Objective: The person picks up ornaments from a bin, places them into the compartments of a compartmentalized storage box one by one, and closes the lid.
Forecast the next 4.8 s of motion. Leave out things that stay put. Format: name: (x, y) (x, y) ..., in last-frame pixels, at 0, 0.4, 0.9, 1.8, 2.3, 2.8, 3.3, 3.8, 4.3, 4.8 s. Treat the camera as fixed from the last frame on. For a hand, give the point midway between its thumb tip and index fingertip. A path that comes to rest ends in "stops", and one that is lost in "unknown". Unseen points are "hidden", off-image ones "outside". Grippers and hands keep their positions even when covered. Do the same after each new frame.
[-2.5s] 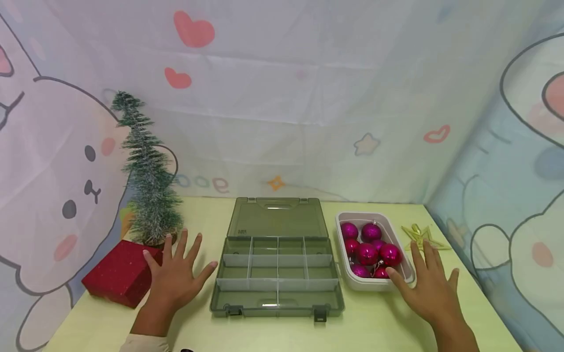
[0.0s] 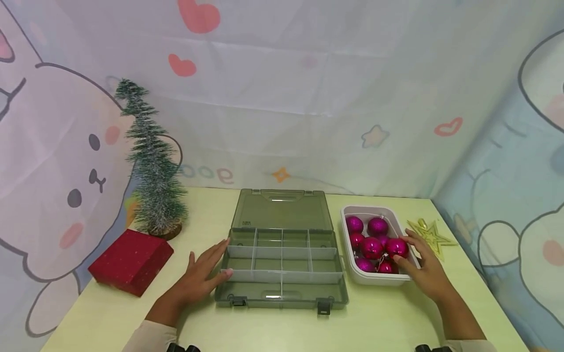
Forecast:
shiny pink ball ornament: (397, 248) (399, 242) (385, 226) (317, 213) (284, 216) (260, 219) (247, 226) (243, 232) (243, 237) (243, 240)
right hand: (387, 243) (389, 238) (375, 223) (313, 210) (281, 212) (259, 216) (247, 220) (244, 227) (243, 231) (243, 231)

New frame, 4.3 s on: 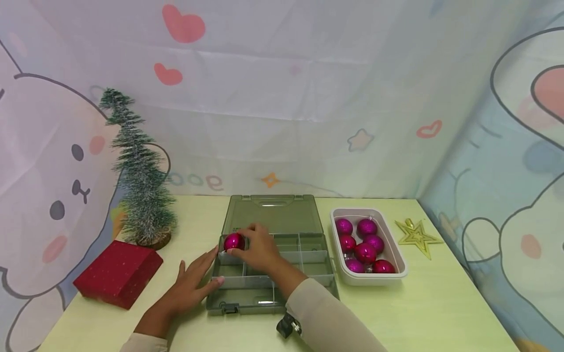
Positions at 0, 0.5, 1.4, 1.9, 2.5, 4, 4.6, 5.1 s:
shiny pink ball ornament: (365, 253) (365, 253) (365, 253) (365, 253) (365, 253) (365, 250) (366, 249) (365, 239)
right hand: (234, 238) (234, 238) (274, 219) (312, 221) (354, 233) (359, 245) (360, 244) (360, 234)

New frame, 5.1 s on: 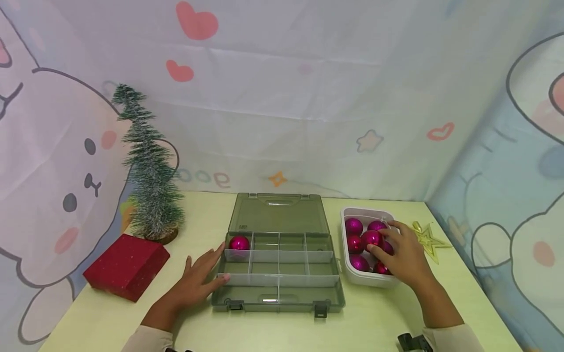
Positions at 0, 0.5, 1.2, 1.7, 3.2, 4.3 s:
shiny pink ball ornament: (372, 241) (362, 231) (341, 223) (320, 225) (269, 234) (266, 241)
right hand: (367, 236) (357, 227) (335, 220) (314, 221) (268, 230) (265, 234)

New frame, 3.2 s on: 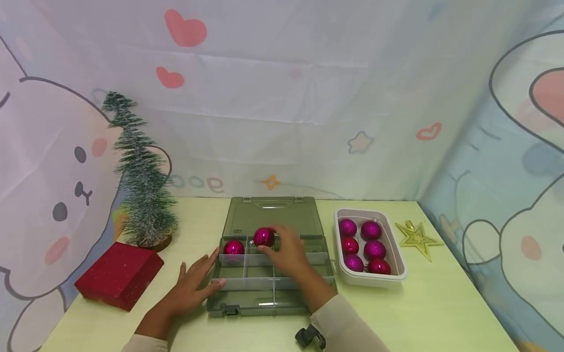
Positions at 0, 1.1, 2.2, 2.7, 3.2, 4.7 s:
shiny pink ball ornament: (264, 238) (260, 244) (261, 250) stops
right hand: (262, 234) (260, 237) (283, 222) (321, 216) (348, 217) (343, 238)

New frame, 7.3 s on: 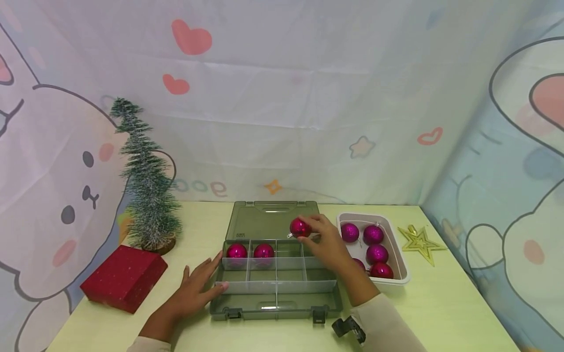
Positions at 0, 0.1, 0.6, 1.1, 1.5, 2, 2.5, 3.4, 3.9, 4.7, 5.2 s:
shiny red ball ornament: (300, 228) (298, 230) (292, 238) (291, 244) (291, 247) (291, 249) (288, 252) stops
right hand: (295, 224) (293, 226) (286, 233) (286, 239) (286, 240) (286, 241) (288, 238) (338, 229) (362, 239) (377, 250) (376, 262)

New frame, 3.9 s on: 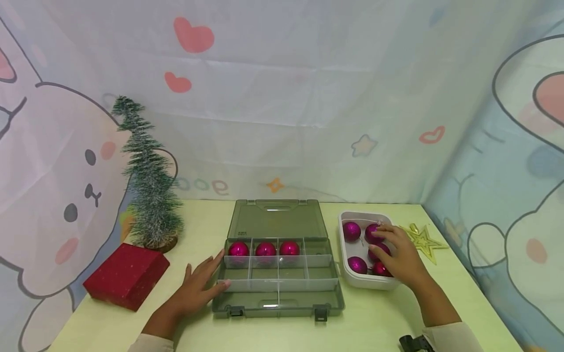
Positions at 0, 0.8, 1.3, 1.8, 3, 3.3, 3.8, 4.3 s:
shiny red ball ornament: (382, 270) (382, 270) (381, 270) (381, 270) (386, 264) (386, 254) (370, 242) (348, 233)
right hand: (364, 238) (379, 249) (378, 261) (377, 261) (379, 256) (380, 248) (363, 236) (343, 228)

